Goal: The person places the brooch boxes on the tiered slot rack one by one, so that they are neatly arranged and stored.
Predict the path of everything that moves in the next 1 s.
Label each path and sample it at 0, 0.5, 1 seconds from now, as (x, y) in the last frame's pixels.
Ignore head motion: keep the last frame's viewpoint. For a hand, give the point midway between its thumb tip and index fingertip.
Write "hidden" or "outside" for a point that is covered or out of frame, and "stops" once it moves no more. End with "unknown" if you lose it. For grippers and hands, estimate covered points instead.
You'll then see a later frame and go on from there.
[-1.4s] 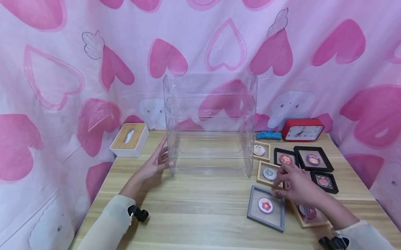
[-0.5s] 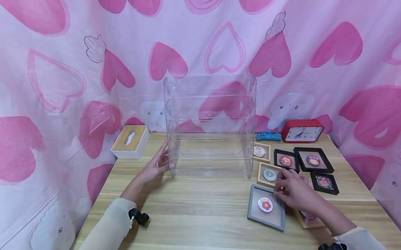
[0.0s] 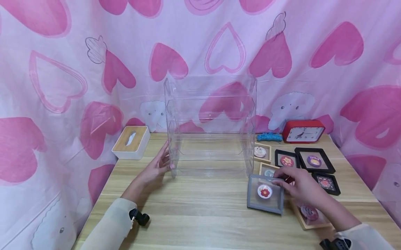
gray brooch box with red flower badge: (265, 193) (268, 166) (263, 128)
right hand: (277, 182) (283, 158) (281, 117)

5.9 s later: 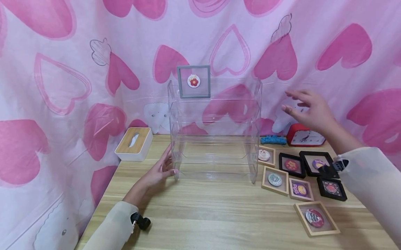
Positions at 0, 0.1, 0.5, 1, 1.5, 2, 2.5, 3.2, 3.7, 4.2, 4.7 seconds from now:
large black brooch box with purple badge: (318, 164) (318, 164) (318, 164) (318, 164) (320, 164) (322, 165) (327, 163) (320, 147) (306, 128) (297, 103) (270, 78)
right hand: (285, 100) (290, 107) (310, 131) (325, 148) (328, 155) (330, 156) (340, 152) (336, 133) (326, 112) (320, 86) (295, 59)

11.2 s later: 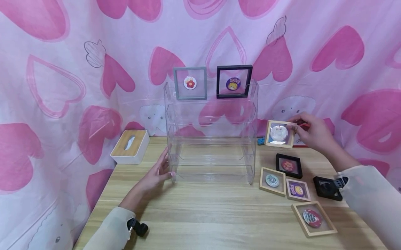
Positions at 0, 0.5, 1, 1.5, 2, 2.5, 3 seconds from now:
wooden brooch box with white badge: (280, 134) (271, 124) (251, 116) (222, 105) (209, 108) (192, 110) (190, 111)
right hand: (292, 125) (285, 115) (264, 106) (233, 97) (217, 100) (200, 104) (199, 103)

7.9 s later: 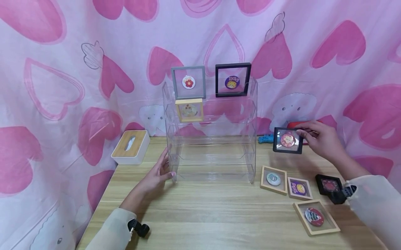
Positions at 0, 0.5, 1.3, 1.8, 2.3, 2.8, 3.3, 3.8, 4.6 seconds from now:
small black brooch box with red and yellow badge: (288, 140) (278, 128) (235, 101) (228, 104) (229, 108) stops
right hand: (300, 130) (292, 117) (249, 93) (239, 96) (238, 102) (238, 103) (260, 107) (278, 136) (280, 174)

